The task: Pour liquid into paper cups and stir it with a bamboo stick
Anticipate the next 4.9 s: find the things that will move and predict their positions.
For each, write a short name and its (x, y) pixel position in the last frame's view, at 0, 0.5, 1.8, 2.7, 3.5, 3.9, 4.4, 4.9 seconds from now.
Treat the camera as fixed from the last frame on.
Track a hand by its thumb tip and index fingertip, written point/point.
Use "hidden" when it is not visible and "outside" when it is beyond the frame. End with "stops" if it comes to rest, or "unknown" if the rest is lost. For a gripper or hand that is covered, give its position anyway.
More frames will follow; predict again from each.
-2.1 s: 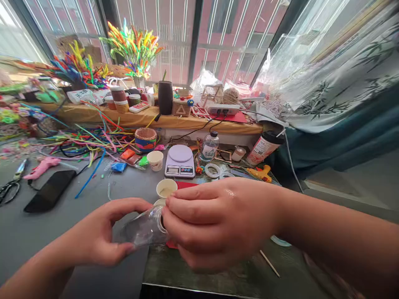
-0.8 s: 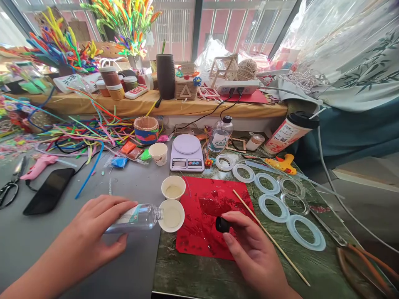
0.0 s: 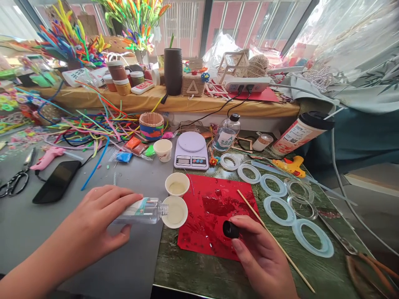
small clear plastic bottle: (140, 211) (139, 210) (146, 204) (143, 203) (145, 208) (147, 213) (154, 213) (158, 217)
small black bottle cap: (231, 229) (228, 230) (222, 232) (221, 232) (218, 225) (180, 203) (185, 205) (192, 211)
left hand: (123, 217)/(141, 199) (124, 217)/(142, 199) (130, 209)/(148, 192) (124, 204)/(144, 189) (142, 214)/(149, 194) (144, 218)/(155, 198) (146, 217)/(160, 199) (149, 219)/(166, 202)
right hand: (234, 238)/(232, 224) (232, 239)/(229, 225) (227, 240)/(226, 225) (226, 239)/(224, 226) (220, 230)/(216, 216) (188, 210)/(175, 202) (183, 215)/(180, 207) (187, 205)/(216, 231)

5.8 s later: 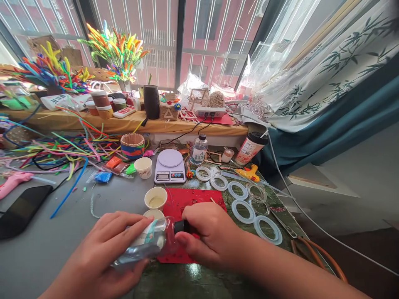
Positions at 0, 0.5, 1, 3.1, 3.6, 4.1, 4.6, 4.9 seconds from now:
small clear plastic bottle: (147, 240) (203, 183) (221, 159) (209, 160) stops
small black bottle cap: (180, 227) (229, 167) (232, 145) (220, 148) stops
large clear plastic bottle: (199, 150) (199, 150) (199, 150) (123, 199) (122, 237) (124, 231) (122, 231) (110, 238)
wide black bottle cap: (202, 137) (202, 137) (202, 137) (130, 175) (127, 206) (146, 207) (147, 209) (160, 204)
left hand: (139, 246)/(155, 223) (134, 212)/(134, 206) (132, 181)/(129, 187) (131, 220)/(117, 188) (113, 267)/(123, 212) (128, 246)/(125, 208) (123, 245)/(126, 204) (106, 254)/(119, 210)
right hand: (173, 241)/(193, 240) (225, 164)/(238, 180) (225, 145)/(230, 150) (113, 180)/(130, 181) (87, 215)/(130, 211) (130, 214)/(141, 207) (139, 219)/(141, 213) (163, 207)/(151, 207)

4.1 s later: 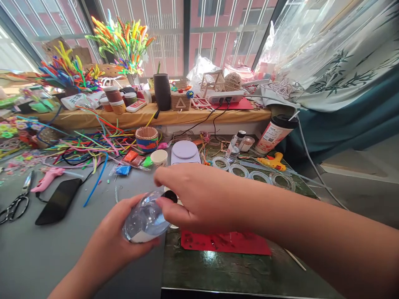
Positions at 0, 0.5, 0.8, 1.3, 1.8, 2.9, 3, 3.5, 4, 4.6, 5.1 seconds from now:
large clear plastic bottle: (147, 218) (145, 218) (136, 224) (135, 225) (135, 221) (135, 217) (135, 217) (134, 214) stops
wide black bottle cap: (169, 197) (170, 198) (186, 193) (206, 211) (215, 217) (210, 226) (209, 225) (214, 202) (214, 170) (212, 173) (212, 173)
left hand: (153, 233)/(147, 197) (149, 232)/(147, 194) (134, 239)/(141, 199) (135, 232)/(141, 199) (137, 227)/(145, 195) (141, 227)/(145, 192) (141, 226)/(145, 192) (137, 227)/(135, 191) (136, 227)/(133, 190) (139, 224)/(133, 188) (139, 224)/(132, 189)
right hand: (155, 203)/(164, 197) (163, 208)/(164, 203) (189, 196)/(176, 196) (205, 220)/(199, 210) (211, 226)/(205, 216) (206, 236)/(199, 226) (203, 235)/(199, 224) (211, 206)/(213, 200) (215, 173)/(213, 168) (189, 221)/(189, 197) (177, 236)/(177, 216)

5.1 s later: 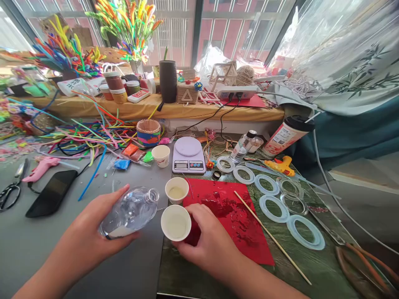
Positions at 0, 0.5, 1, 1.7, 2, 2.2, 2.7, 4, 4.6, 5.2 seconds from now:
large clear plastic bottle: (129, 213) (139, 210) (143, 200) (143, 201) (143, 202) (143, 202) (142, 205) (146, 205) (144, 205) (137, 202)
white paper cup: (176, 223) (199, 185) (188, 180) (181, 178) (177, 179) (175, 180) (175, 183) stops
left hand: (135, 227)/(129, 187) (142, 224)/(138, 186) (145, 212)/(141, 180) (145, 212)/(142, 180) (144, 212)/(142, 180) (145, 213)/(142, 181) (144, 215)/(141, 182) (145, 216)/(145, 183) (145, 215)/(143, 182) (140, 213)/(134, 180)
right hand: (176, 241)/(177, 219) (203, 199)/(199, 177) (194, 187)/(186, 173) (195, 180)/(173, 177) (192, 182)/(170, 178) (191, 181)/(169, 180) (187, 184)/(169, 178) (191, 189)/(172, 182) (191, 189)/(170, 183) (194, 185)/(170, 178)

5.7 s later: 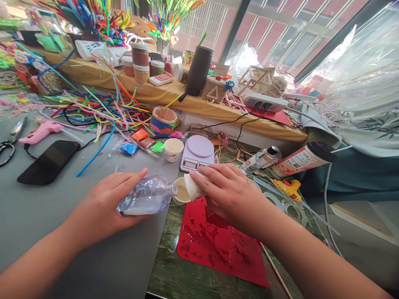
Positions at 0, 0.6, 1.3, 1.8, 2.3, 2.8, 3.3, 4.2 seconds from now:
large clear plastic bottle: (147, 195) (148, 203) (150, 204) (152, 211) (158, 210) (162, 212) stops
white paper cup: (195, 185) (196, 189) (194, 218) (194, 220) (193, 220) (193, 222) stops
left hand: (144, 206)/(147, 170) (145, 209)/(149, 174) (151, 218)/(150, 183) (147, 219)/(158, 190) (147, 215)/(164, 189) (147, 215)/(167, 192) stops
right hand: (210, 189)/(192, 175) (209, 195)/(196, 180) (196, 235)/(196, 206) (193, 239)/(194, 207) (193, 240)/(195, 209) (192, 241)/(195, 210) (192, 241)/(194, 211) (191, 239)/(192, 212)

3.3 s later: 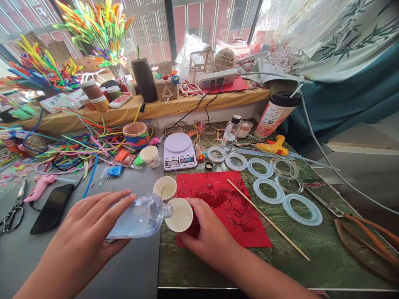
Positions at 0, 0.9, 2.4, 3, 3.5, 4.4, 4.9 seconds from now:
large clear plastic bottle: (137, 216) (135, 216) (132, 217) (131, 217) (136, 216) (133, 215) (120, 205)
white paper cup: (179, 215) (178, 215) (177, 217) (177, 217) (182, 218) (193, 202) (176, 178)
left hand: (127, 224)/(134, 197) (125, 223)/(132, 197) (122, 225)/(128, 194) (120, 225)/(128, 196) (133, 225)/(132, 194) (139, 224)/(127, 196) (133, 212)/(112, 195)
right hand: (183, 231)/(177, 205) (182, 230)/(176, 206) (181, 231)/(175, 207) (181, 232)/(175, 208) (180, 234)/(177, 204) (188, 216)/(189, 188) (188, 187)/(172, 169)

